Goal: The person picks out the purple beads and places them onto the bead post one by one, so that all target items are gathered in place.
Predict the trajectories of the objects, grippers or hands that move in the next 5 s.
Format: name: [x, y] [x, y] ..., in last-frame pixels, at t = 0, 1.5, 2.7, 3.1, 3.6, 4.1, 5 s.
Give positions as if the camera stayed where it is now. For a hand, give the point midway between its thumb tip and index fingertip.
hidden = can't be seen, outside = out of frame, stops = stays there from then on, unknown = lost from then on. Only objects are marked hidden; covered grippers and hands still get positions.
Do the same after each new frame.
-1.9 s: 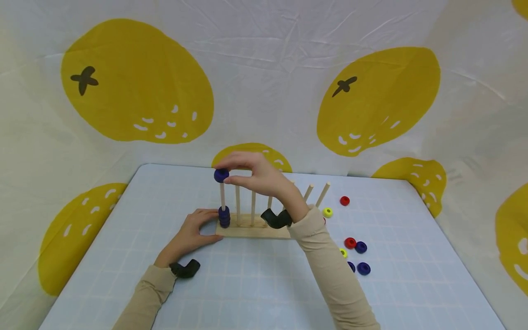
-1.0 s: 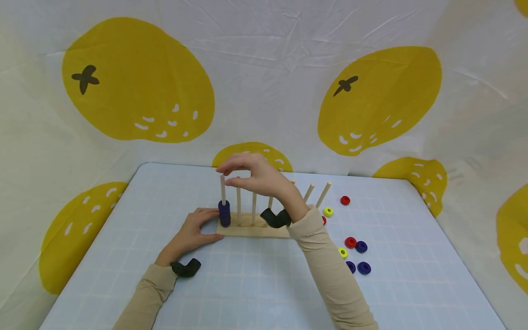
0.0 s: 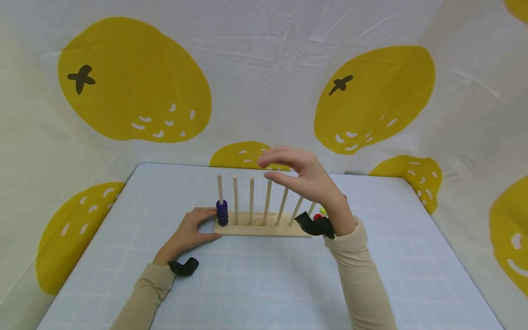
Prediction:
right hand: [262, 173] [375, 198] [360, 234] [358, 243] [357, 245] [359, 240] [359, 234]

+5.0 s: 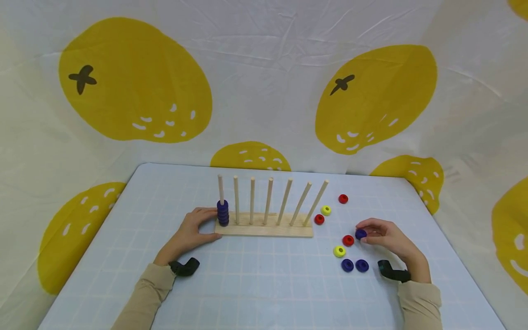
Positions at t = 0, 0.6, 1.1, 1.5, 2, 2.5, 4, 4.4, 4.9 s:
purple bead: [361, 234] [359, 228] [355, 222] [354, 217] [353, 214] [353, 213] [348, 195] [342, 185] [326, 175]
right hand: [360, 235] [357, 229] [354, 223] [354, 218] [353, 216] [353, 216] [348, 199] [342, 189] [326, 178]

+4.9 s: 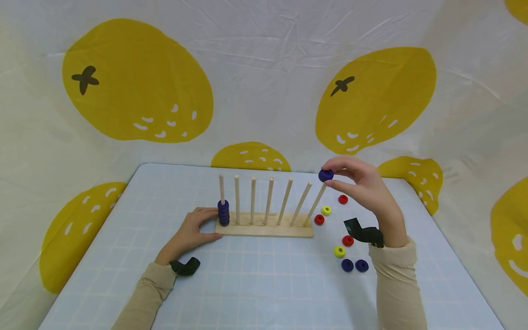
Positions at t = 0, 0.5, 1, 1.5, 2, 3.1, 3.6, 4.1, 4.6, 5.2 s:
purple bead: [326, 175] [306, 168] [283, 165] [258, 163] [240, 161] [222, 176] [222, 200] stops
right hand: [326, 178] [305, 172] [282, 167] [256, 165] [236, 163] [218, 177] [219, 178] [223, 170] [245, 170] [285, 187]

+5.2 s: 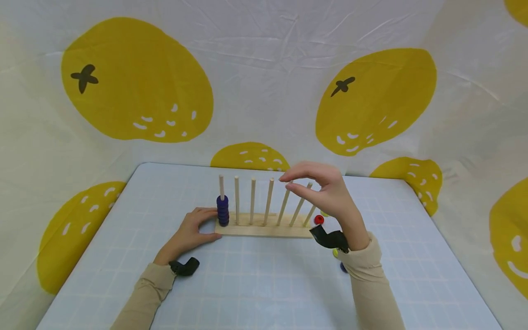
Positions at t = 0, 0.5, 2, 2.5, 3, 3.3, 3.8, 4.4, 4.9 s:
purple bead: [362, 266] [362, 266] [362, 266] [360, 262] [360, 260] [359, 259] [358, 257] [358, 253] [361, 247]
right hand: [286, 187] [326, 196] [359, 258] [358, 264] [358, 264] [357, 263] [356, 261] [357, 255] [358, 250]

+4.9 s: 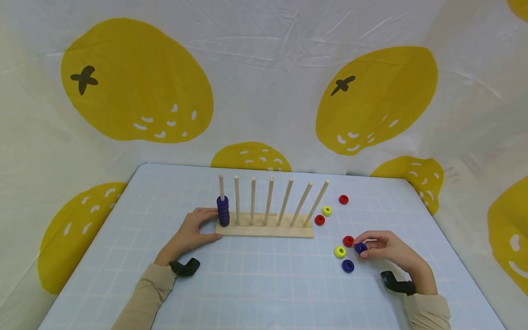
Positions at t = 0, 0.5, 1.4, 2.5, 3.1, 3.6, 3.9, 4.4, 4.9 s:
purple bead: [361, 247] [360, 238] [355, 216] [338, 180] [325, 164] [308, 155] [295, 150] [269, 147] [241, 156]
right hand: [359, 250] [358, 241] [352, 217] [336, 179] [323, 163] [304, 154] [291, 150] [264, 147] [236, 157]

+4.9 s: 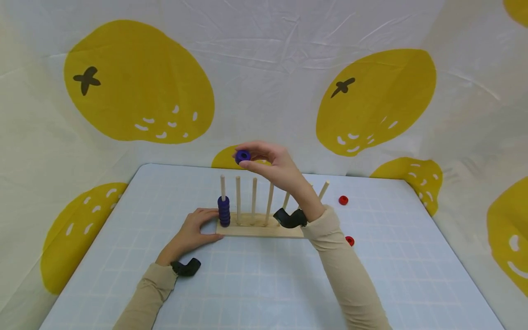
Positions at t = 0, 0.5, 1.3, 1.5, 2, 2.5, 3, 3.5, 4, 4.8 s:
purple bead: [243, 157] [223, 167] [223, 195] stops
right hand: [238, 158] [217, 170] [216, 181] [217, 179] [234, 167] [268, 176] [301, 189] [337, 203] [345, 227] [349, 268]

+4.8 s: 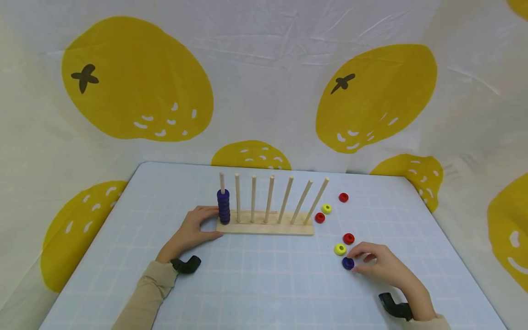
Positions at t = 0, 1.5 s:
purple bead: [348, 263] [344, 247]
right hand: [350, 266] [344, 251]

